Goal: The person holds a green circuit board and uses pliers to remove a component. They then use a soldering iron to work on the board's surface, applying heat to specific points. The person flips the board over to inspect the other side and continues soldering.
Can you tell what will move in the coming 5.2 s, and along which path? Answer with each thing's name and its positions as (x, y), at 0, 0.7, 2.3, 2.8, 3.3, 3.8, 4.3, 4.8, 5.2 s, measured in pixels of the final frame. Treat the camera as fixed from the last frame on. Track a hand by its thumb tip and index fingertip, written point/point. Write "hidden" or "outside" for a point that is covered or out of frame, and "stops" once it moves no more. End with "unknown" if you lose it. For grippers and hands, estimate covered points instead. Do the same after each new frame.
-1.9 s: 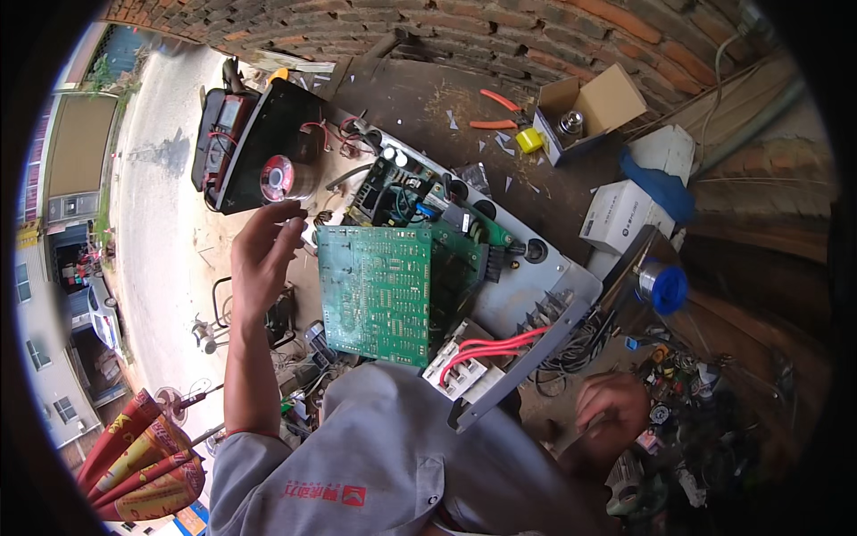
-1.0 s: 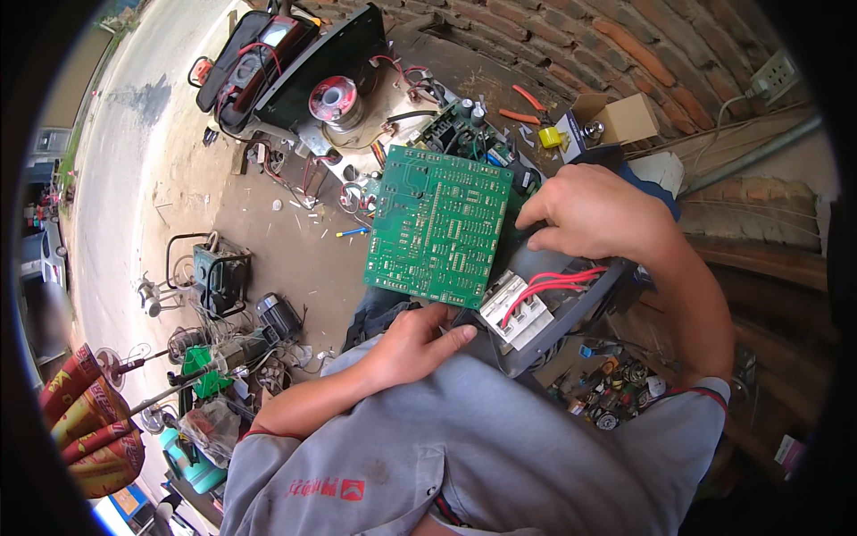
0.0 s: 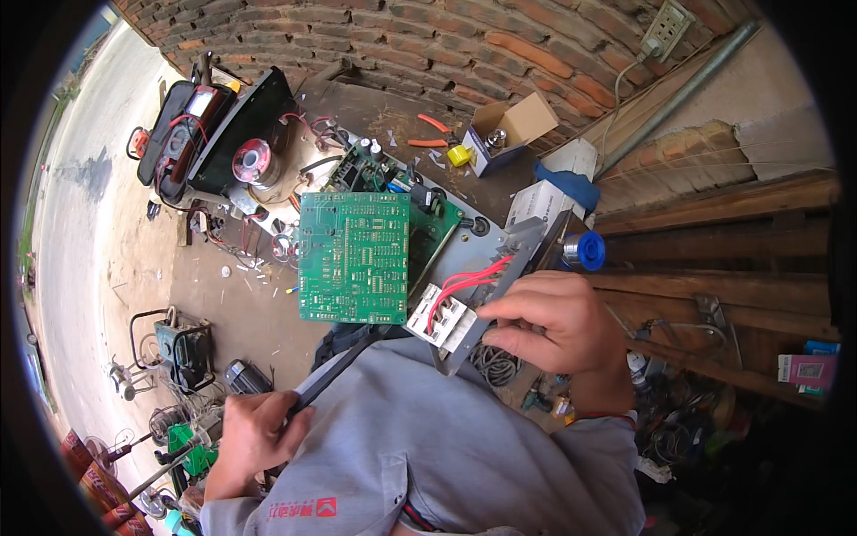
green circuit board: (354, 257) (354, 257) (354, 257) (354, 257) (354, 257) (354, 257) (371, 253) stops
black cleaning brush: (328, 375) (524, 299) (436, 265) (436, 265) (436, 265) (436, 265) hidden hidden hidden
orange-handled cutting pliers: (437, 134) (437, 134) (437, 134) (428, 141) (453, 40) (403, 202) (411, 268) (398, 272) (391, 266)
left hand: (305, 413)/(293, 408) (426, 390)/(441, 402) (421, 120)/(415, 110) (409, 147)/(405, 138) (405, 59)/(401, 71) (353, 236)/(351, 234) (319, 283)/(314, 261) (336, 284)/(328, 259) (336, 284)/(327, 260)
right hand: (492, 344)/(490, 321) (432, 369)/(422, 335) (468, 362)/(496, 373) (536, 410)/(531, 418) (529, 290)/(574, 229) (395, 266)/(361, 274) (407, 288)/(397, 244) (390, 287)/(390, 253) (385, 284)/(389, 248)

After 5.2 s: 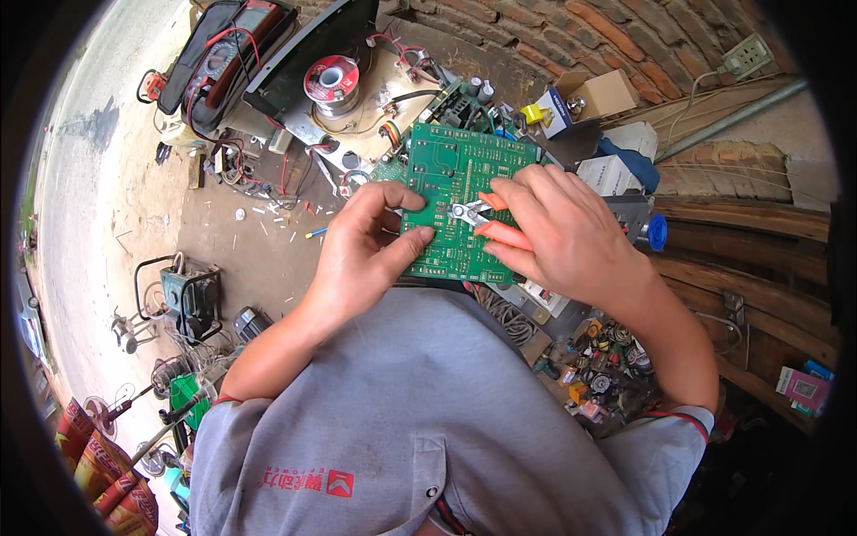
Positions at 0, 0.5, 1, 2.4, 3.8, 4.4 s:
orange-handled cutting pliers: (493, 220) (487, 216) (489, 215) (504, 218) (490, 211) (584, 181)
left hand: (423, 234)/(414, 206) (425, 227)/(419, 202) (438, 211)/(430, 203) (288, 247)/(285, 225) (438, 208)/(433, 200) (257, 320)/(251, 330)
right hand: (492, 239)/(504, 200) (486, 233)/(505, 203) (484, 228)/(515, 204) (501, 236)/(514, 189) (489, 227)/(515, 206) (571, 201)/(589, 152)

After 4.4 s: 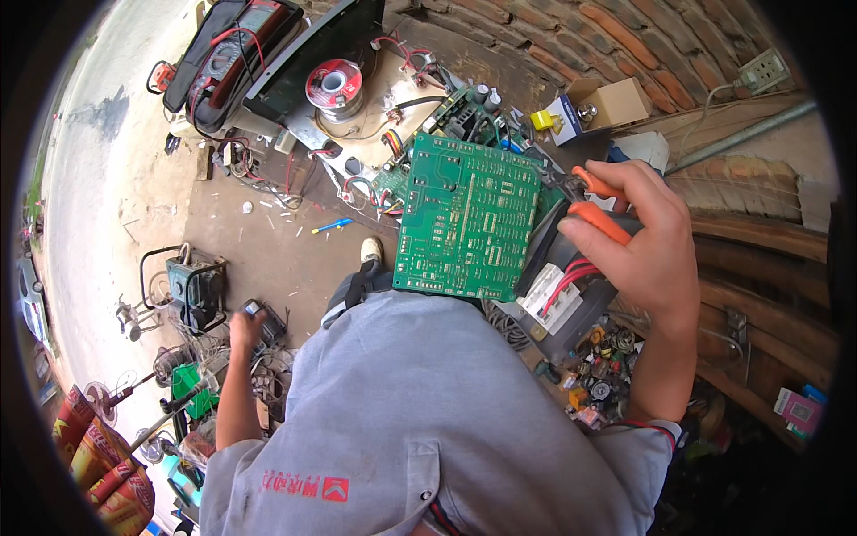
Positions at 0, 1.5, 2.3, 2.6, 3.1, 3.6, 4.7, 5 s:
black cleaning brush: (542, 241) (548, 245) (608, 122) (603, 123) (604, 121) (622, 112) (491, 256) (488, 240)
orange-handled cutting pliers: (589, 201) (503, 99) stops
left hand: (262, 314)/(255, 324) (360, 249)/(362, 247) (394, 275)/(393, 269) (393, 275)/(392, 268) (390, 272)/(391, 268) (398, 279)/(402, 272) (398, 271)/(402, 290) (402, 263)/(404, 280)
right hand: (576, 219)/(597, 168) (558, 205)/(569, 218) (621, 133)/(610, 124) (615, 131)/(608, 127) (617, 135)/(606, 127) (635, 125)/(628, 116) (532, 295)/(512, 259) (529, 289)/(512, 249)

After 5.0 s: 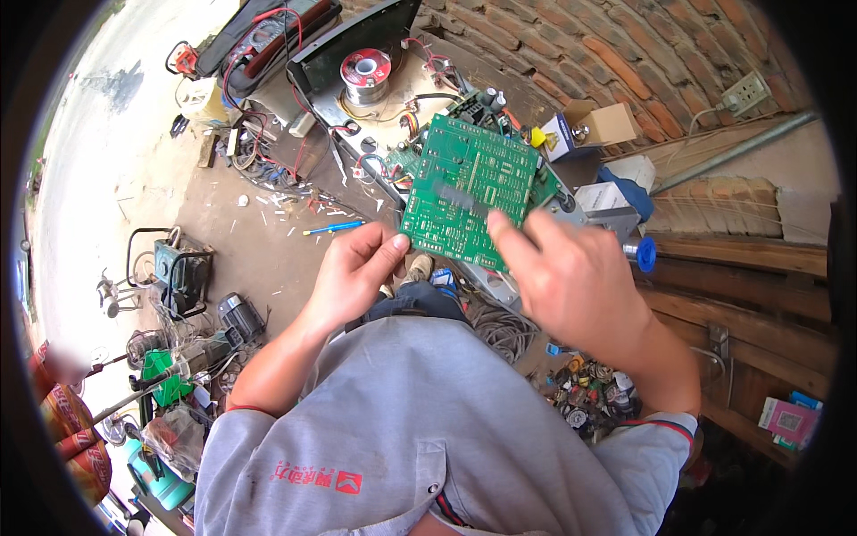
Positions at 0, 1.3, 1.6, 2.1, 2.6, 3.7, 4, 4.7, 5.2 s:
green circuit board: (469, 192) (471, 187) (472, 189) (470, 190) (469, 190) (459, 200) (458, 202) (446, 207) (454, 205)
black cleaning brush: (487, 214) (477, 226) (472, 230) (480, 202) (487, 185) (518, 140) (614, 124) (596, 138) (603, 136)
left hand: (402, 237)/(401, 257) (408, 231)/(402, 258) (408, 233)/(404, 257) (407, 234)/(402, 259) (404, 234)/(401, 258) (394, 242)/(392, 265) (389, 246)/(389, 268) (377, 249)/(377, 274) (381, 250)/(386, 269)
right hand: (522, 261)/(509, 223) (507, 267)/(499, 226) (502, 267)/(495, 226) (505, 261)/(498, 221) (516, 250)/(501, 208) (566, 172)/(549, 143) (625, 138)/(623, 129) (612, 149)/(602, 141) (619, 145)/(609, 138)

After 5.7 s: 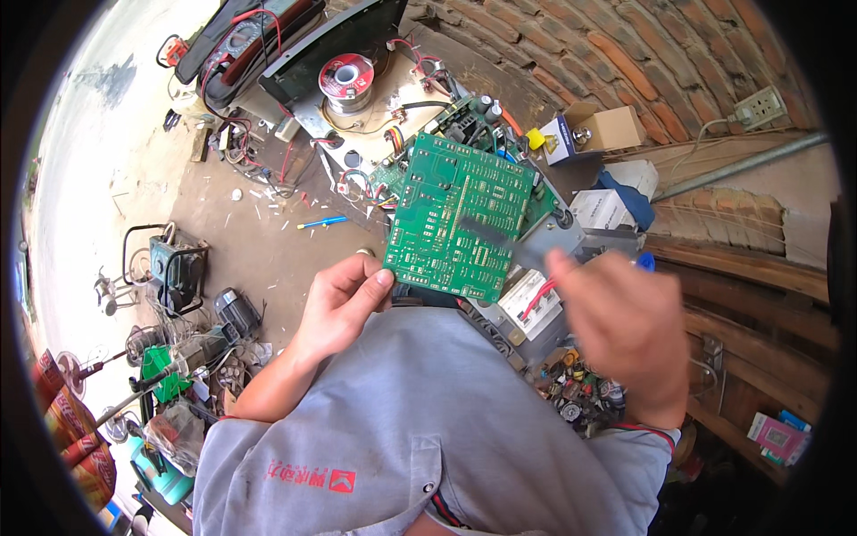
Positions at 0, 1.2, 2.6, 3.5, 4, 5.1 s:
black cleaning brush: (522, 252) (477, 239) (472, 275) (459, 272) (520, 216) (536, 184)
left hand: (386, 274)/(388, 289) (394, 267)/(386, 288) (393, 265)/(385, 288) (392, 268)/(381, 290) (391, 268)/(378, 288) (380, 265)/(368, 289)
right hand: (579, 283)/(560, 244) (503, 303)/(502, 259) (500, 328)/(500, 287) (489, 328)/(489, 286) (528, 284)/(532, 241) (558, 234)/(559, 202)

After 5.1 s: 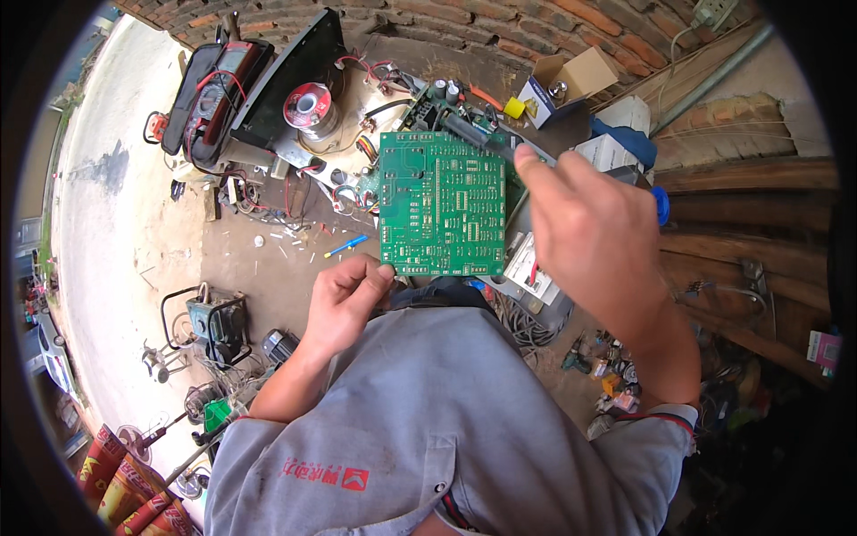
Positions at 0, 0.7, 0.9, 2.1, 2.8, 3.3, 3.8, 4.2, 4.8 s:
green circuit board: (442, 204) (441, 189) (436, 189) (308, 219) (283, 210) (287, 211) (292, 225) stops
black cleaning brush: (502, 147) (566, 128) (566, 125) hidden (380, 145) stops
left hand: (386, 267)/(382, 293) (489, 250)/(391, 171) (479, 250)/(375, 178) (244, 207)/(350, 182) (235, 191)/(339, 186) (237, 186)/(337, 184) (266, 183)/(342, 195) (259, 186)/(339, 199) (244, 185)/(344, 202)
right hand: (539, 190)/(530, 158) (571, 183)/(570, 150) (568, 183)/(569, 149) (502, 190)/(516, 172) (486, 193)/(522, 176) (451, 212)/(473, 191) (367, 228)/(376, 213) (355, 234)/(365, 222) (371, 240)/(380, 227)

